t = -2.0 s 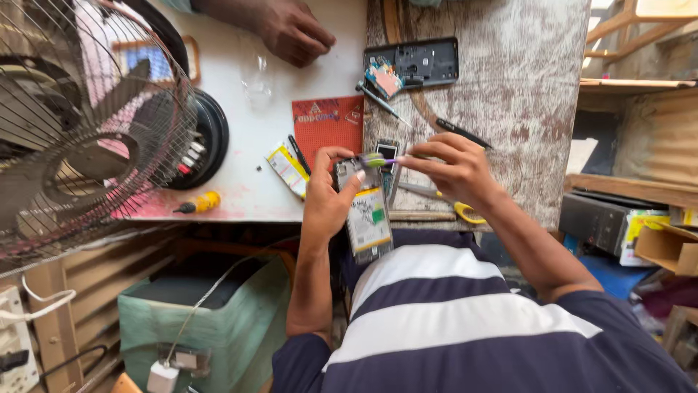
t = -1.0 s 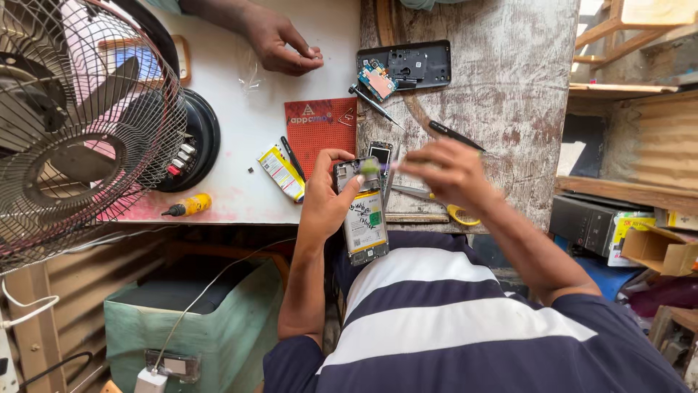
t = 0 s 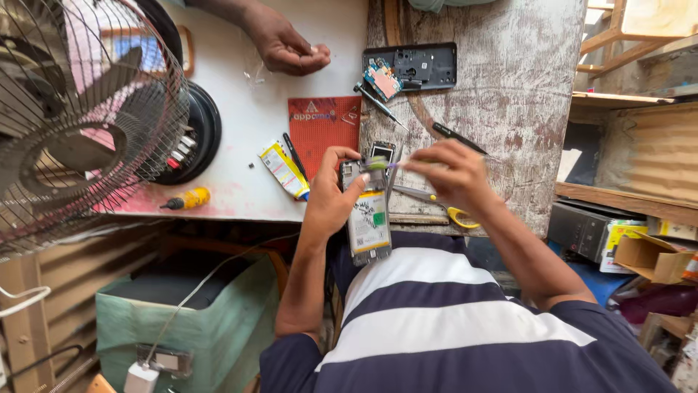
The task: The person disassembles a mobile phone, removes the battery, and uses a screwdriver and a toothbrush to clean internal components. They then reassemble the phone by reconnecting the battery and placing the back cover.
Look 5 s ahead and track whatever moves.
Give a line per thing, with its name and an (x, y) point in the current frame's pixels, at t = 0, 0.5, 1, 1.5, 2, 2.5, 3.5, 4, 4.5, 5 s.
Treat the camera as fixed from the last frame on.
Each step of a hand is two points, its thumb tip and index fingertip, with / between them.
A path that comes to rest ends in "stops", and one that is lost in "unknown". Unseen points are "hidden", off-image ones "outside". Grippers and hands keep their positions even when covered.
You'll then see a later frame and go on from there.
opened smartphone with battery: (368, 213) (372, 231) (390, 228) (411, 224) (395, 236) (396, 235) (399, 233) (368, 236) (371, 240) (374, 239)
green and purple toothbrush: (406, 166) (449, 120) (451, 150) (482, 140) (482, 140) (482, 140) (482, 140) (465, 140) (456, 148) (453, 142)
left hand: (365, 178)/(357, 156) (371, 198)/(358, 172) (456, 342)/(481, 324) (401, 188)/(383, 160) (388, 210)/(367, 184) (494, 339)/(513, 331) (393, 192)/(373, 165) (355, 203)/(345, 181) (358, 206)/(352, 189) (360, 206)/(353, 190)
right hand: (422, 168)/(406, 162) (461, 135)/(453, 119) (458, 169)/(446, 150) (454, 211)/(441, 170) (432, 246)/(416, 215) (541, 332)/(514, 328) (434, 241)/(418, 210) (452, 143)/(457, 133) (451, 166)/(455, 158) (455, 163)/(469, 144)

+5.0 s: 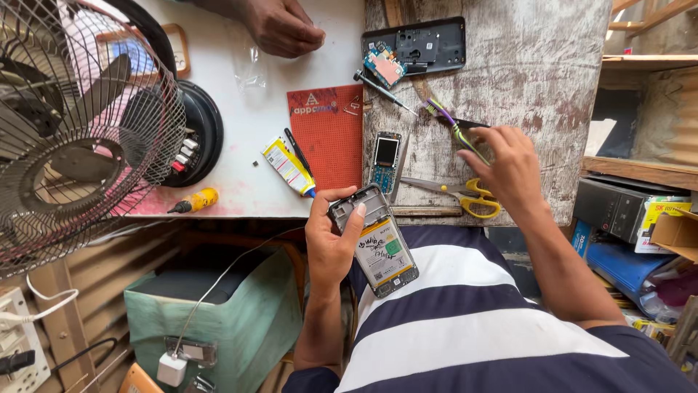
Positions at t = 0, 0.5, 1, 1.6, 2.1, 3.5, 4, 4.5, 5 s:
green and purple toothbrush: (458, 133) (419, 185) (449, 139) (455, 140) stops
black tweezers: (471, 124) (471, 124) (471, 124) (473, 122) (436, 192) (424, 187) (426, 189) (431, 192) (434, 191)
left hand: (361, 208)/(353, 191) (365, 205)/(356, 187) (360, 206)/(352, 190) (362, 203)/(353, 188) (369, 204)/(362, 185) (375, 205)/(369, 190) stops
right hand: (461, 154)/(475, 133) (438, 191)/(429, 185) (459, 148)/(458, 138) (490, 136)/(485, 119) (418, 204)/(421, 190) (409, 195)/(413, 187) (405, 197)/(409, 189) (410, 198)/(411, 189) (414, 195)/(416, 188)

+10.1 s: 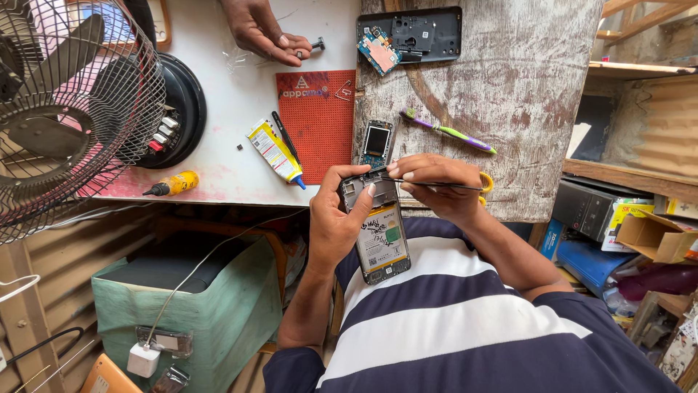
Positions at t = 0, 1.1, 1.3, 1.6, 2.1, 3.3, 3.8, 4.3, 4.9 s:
opened smartphone with battery: (377, 227) (378, 228) (378, 228) (378, 228) (378, 228) (378, 229) (378, 227) (439, 337) (395, 182)
black tweezers: (437, 183) (439, 184) (439, 184) (440, 185) (438, 186) (440, 181) (490, 150) (449, 155) (439, 148)
left hand: (372, 190)/(367, 171) (372, 190)/(368, 171) (372, 190)/(367, 172) (374, 190)/(369, 173) (373, 190)/(368, 171) (373, 191)/(370, 172) (373, 192)/(368, 173) (392, 294)/(390, 283) (338, 156)/(329, 130)
right hand: (404, 189)/(409, 181) (405, 184)/(409, 176) (405, 187)/(408, 179) (405, 185)/(410, 176) (403, 185)/(408, 177) (405, 185)/(408, 174) (474, 153)/(479, 143) (446, 165)/(453, 143) (412, 202)/(402, 171)

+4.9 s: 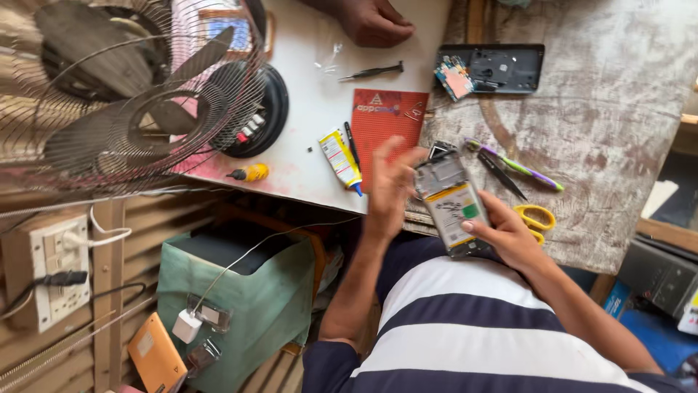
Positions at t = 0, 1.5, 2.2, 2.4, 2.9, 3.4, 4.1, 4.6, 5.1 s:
opened smartphone with battery: (453, 204) (485, 200) (485, 200) (483, 200) (470, 199) stops
left hand: (405, 169)/(400, 145) (485, 159)/(482, 152) (486, 161)/(486, 152) (486, 162)/(485, 151) (457, 151)/(462, 146) (469, 164)/(468, 147) (465, 161)/(469, 145) (468, 158)/(471, 144) (471, 159)/(474, 145)
right hand: (467, 227)/(461, 195) (483, 223)/(484, 191) (482, 223)/(484, 191) (481, 223)/(483, 190) (475, 223)/(475, 192) stops

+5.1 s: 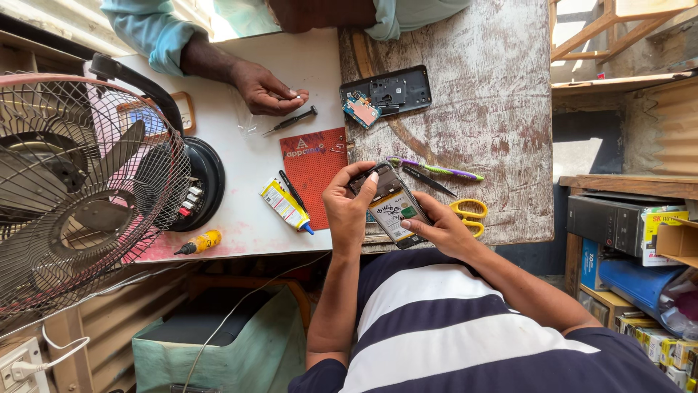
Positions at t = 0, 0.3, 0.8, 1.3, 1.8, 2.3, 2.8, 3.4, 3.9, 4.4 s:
opened smartphone with battery: (392, 205) (390, 206) (389, 214) (373, 239) (372, 239) (372, 239) (376, 237) (382, 242) (379, 241) (375, 240)
blue circuit board with copper shield: (361, 109) (361, 109) (361, 109) (361, 109) (358, 108) (358, 107) (386, 143) (357, 212) stops
left hand: (374, 176)/(373, 163) (373, 178)/(371, 164) (377, 190)/(370, 167) (359, 217)/(351, 193) (360, 223)/(351, 192) (357, 214)/(353, 193) (378, 218)/(361, 192) (381, 219)/(361, 195) (377, 217)/(359, 192) (375, 218)/(357, 192)
right hand: (405, 225)/(400, 198) (406, 224)/(400, 197) (405, 229)/(395, 203) (418, 122)/(403, 103) (365, 121)/(375, 82) (361, 125)/(369, 86) (396, 152)/(387, 128) (370, 207)/(356, 198) stops

